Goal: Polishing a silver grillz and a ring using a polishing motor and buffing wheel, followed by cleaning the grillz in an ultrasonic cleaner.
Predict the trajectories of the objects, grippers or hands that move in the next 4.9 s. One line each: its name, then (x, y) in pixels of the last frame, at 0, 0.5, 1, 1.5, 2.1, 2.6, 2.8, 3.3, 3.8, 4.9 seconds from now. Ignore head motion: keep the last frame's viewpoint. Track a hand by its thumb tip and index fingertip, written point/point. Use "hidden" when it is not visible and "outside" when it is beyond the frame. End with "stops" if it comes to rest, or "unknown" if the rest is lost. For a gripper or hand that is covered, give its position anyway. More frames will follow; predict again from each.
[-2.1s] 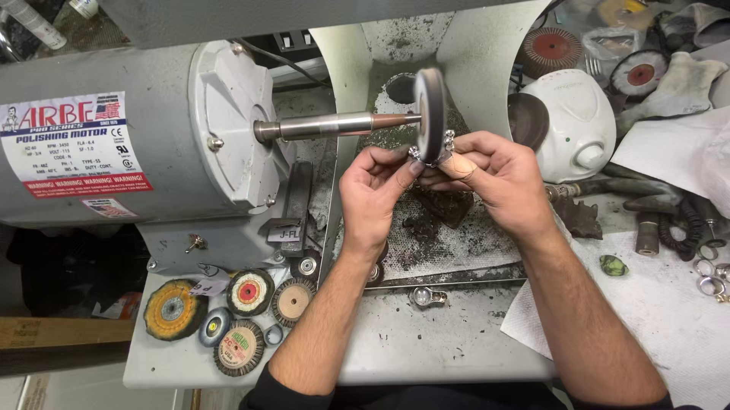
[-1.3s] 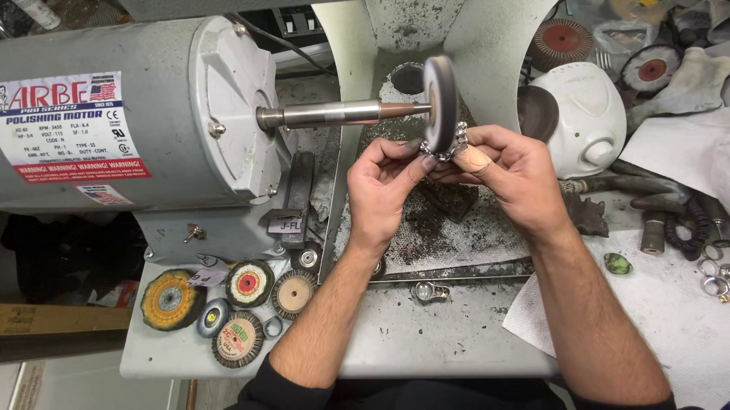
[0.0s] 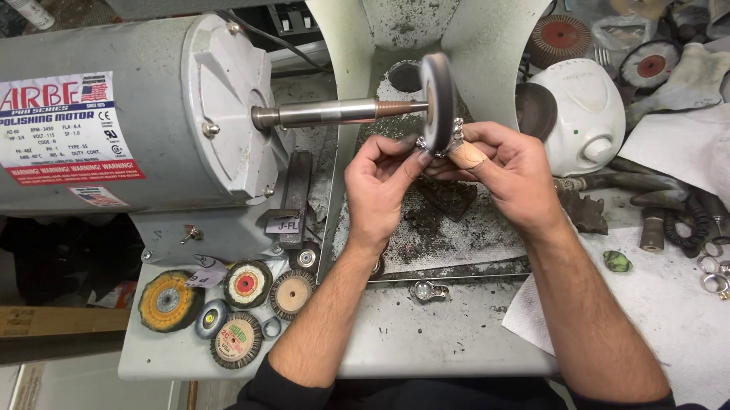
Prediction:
silver grillz: (441, 149) (445, 153) (451, 156) (449, 155) (440, 166) (423, 171) (422, 169) (424, 160) stops
left hand: (425, 156)/(412, 149) (427, 160)/(409, 156) (432, 164)/(415, 161) (430, 161)/(413, 159) (422, 166)/(407, 156) (410, 161)/(414, 154) (412, 158)/(415, 158) (415, 149)/(420, 154) stops
right hand: (451, 145)/(444, 136) (456, 152)/(447, 139) (462, 157)/(453, 143) (460, 156)/(452, 142) (448, 177)/(447, 160) (424, 187)/(428, 174) (423, 185)/(424, 172) (427, 171)/(431, 166) stops

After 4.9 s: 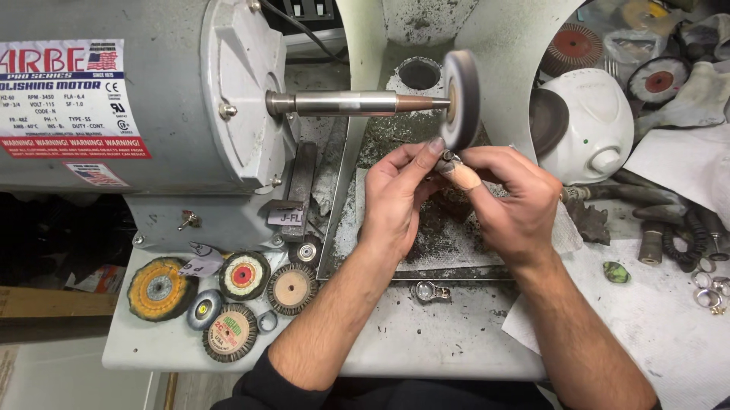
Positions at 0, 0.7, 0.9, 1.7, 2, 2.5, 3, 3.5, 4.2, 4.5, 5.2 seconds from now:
silver grillz: (447, 155) (441, 184) (435, 186) (465, 251) (445, 228) (439, 223) (432, 219) (443, 222) (451, 223) (445, 225) (440, 232)
green polishing compound lump: (615, 272) (615, 272) (615, 272) (635, 276) (488, 185) (441, 148) (438, 144) (452, 157) (463, 155) (514, 193) (622, 273)
left hand: (439, 144)/(439, 148) (430, 191)/(427, 181) (434, 202)/(427, 186) (461, 262)/(459, 250) (440, 244)/(447, 192) (431, 232)/(426, 169) (427, 231)/(426, 169) (437, 230)/(438, 171) (447, 234)/(443, 175) (443, 236)/(438, 176) (435, 237)/(432, 210)
right hand: (451, 167)/(457, 161) (447, 205)/(448, 205) (453, 210)/(440, 206) (621, 288)/(644, 260) (477, 205)/(498, 169) (440, 165)/(449, 151) (434, 157)/(441, 148) (447, 161)/(454, 147) (455, 164)/(463, 145) (444, 164)/(452, 147) (624, 295)/(634, 265)

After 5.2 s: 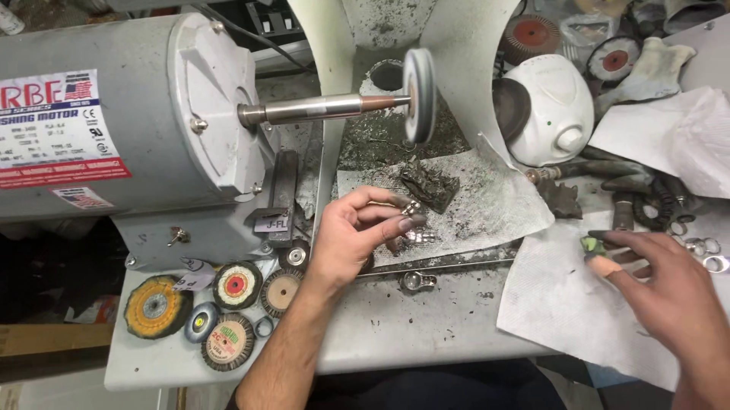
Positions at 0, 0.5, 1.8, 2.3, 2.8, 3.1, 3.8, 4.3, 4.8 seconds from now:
silver grillz: (415, 221) (409, 208) (418, 205) (416, 206) (418, 204) (414, 194) (415, 151) (415, 143) (405, 139)
green polishing compound lump: (592, 244) (589, 221) stops
left hand: (411, 225)/(406, 201) (399, 205)/(403, 189) (406, 217)/(394, 176) (406, 219)/(393, 182) (408, 213)/(395, 191) (403, 199)/(384, 161) (407, 164)/(386, 125) (406, 153)/(383, 122) (403, 150)/(380, 122)
right hand: (596, 264)/(604, 235) (435, 245)/(440, 204) (439, 212)/(444, 184) (436, 212)/(434, 190) (443, 198)/(433, 186) (430, 199)/(431, 164) (430, 157)/(441, 135) (433, 146)/(444, 124) (429, 146)/(441, 126)

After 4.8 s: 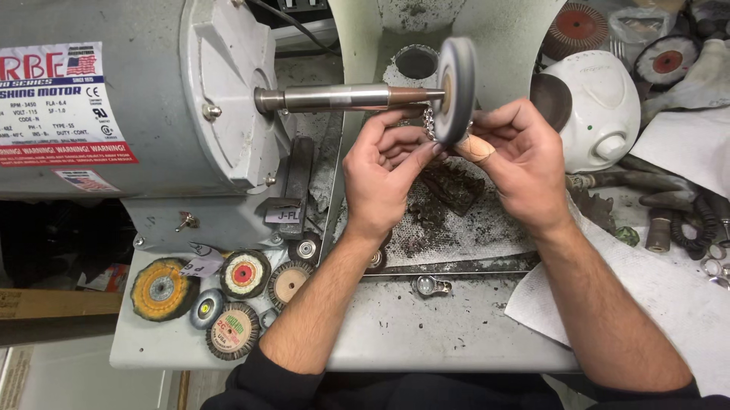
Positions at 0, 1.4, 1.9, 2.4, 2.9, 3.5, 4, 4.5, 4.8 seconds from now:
silver grillz: (436, 133) (459, 146) (463, 148) (457, 155) (460, 160) (440, 169) (448, 160) (446, 148) (459, 157)
left hand: (432, 145)/(409, 112) (458, 159)/(429, 143) (456, 165)/(421, 157) (449, 167)/(427, 151) (449, 166)/(432, 149) (436, 181)/(410, 135) (443, 176)/(440, 160) (445, 153)/(435, 138) (449, 177)/(447, 162)
right hand: (461, 143)/(477, 121) (479, 151)/(488, 125) (481, 154)/(493, 131) (474, 166)/(487, 149) (480, 167)/(487, 155) (462, 174)/(467, 141) (460, 163)/(449, 151) (460, 141)/(446, 131) (470, 161)/(460, 148)

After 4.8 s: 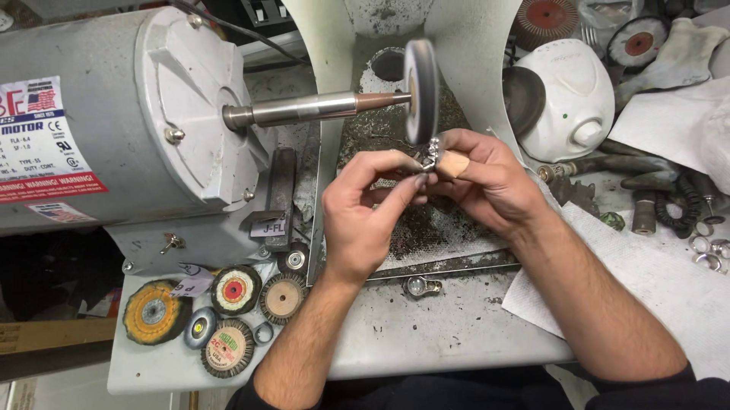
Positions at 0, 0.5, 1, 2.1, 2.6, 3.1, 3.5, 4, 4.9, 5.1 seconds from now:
silver grillz: (431, 156) (425, 147) (421, 159) (398, 157) (397, 157) (415, 168) (422, 179) (429, 165) (428, 161) (416, 171)
left hand: (421, 177)/(416, 163) (418, 155)/(412, 143) (409, 173)/(409, 155) (407, 169)/(404, 167) (408, 168)/(404, 164) (418, 178)/(420, 175) (402, 188)/(376, 148) (418, 160)/(414, 145) (412, 155)/(410, 142) (407, 177)/(403, 160)
right hand: (444, 158)/(434, 147) (437, 146)/(429, 136) (433, 160)/(423, 151) (415, 156)/(416, 137) (417, 154)/(417, 137) (428, 177)/(438, 157) (435, 187)/(441, 163) (437, 174)/(439, 154) (435, 171)/(437, 150) (421, 184)/(422, 161)

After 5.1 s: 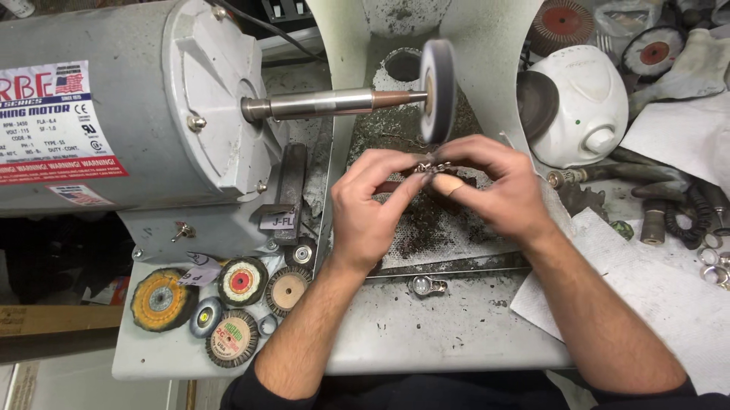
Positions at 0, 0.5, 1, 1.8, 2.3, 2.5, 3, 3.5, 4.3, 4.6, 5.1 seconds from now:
silver grillz: (431, 167) (413, 165) (410, 156) (415, 136) (411, 137) (419, 137) (417, 136) (428, 145) (421, 143) (434, 147) (423, 142)
left hand: (423, 173)/(419, 156) (404, 175)/(406, 163) (398, 167)/(395, 157) (400, 140)/(402, 143) (394, 139)/(395, 141) (401, 140)/(405, 141) (404, 139)/(405, 144) (421, 150)/(417, 153) (413, 143)/(406, 162) (419, 150)/(412, 149) (418, 148)/(412, 152)
right hand: (435, 180)/(437, 159) (417, 186)/(425, 154) (422, 167)/(426, 149) (418, 149)/(422, 130) (419, 150)/(419, 135) (429, 153)/(430, 137) (428, 148)/(430, 131) (439, 155)/(443, 138) (428, 154)/(432, 140) (441, 151)/(445, 136) (436, 144)/(438, 128)

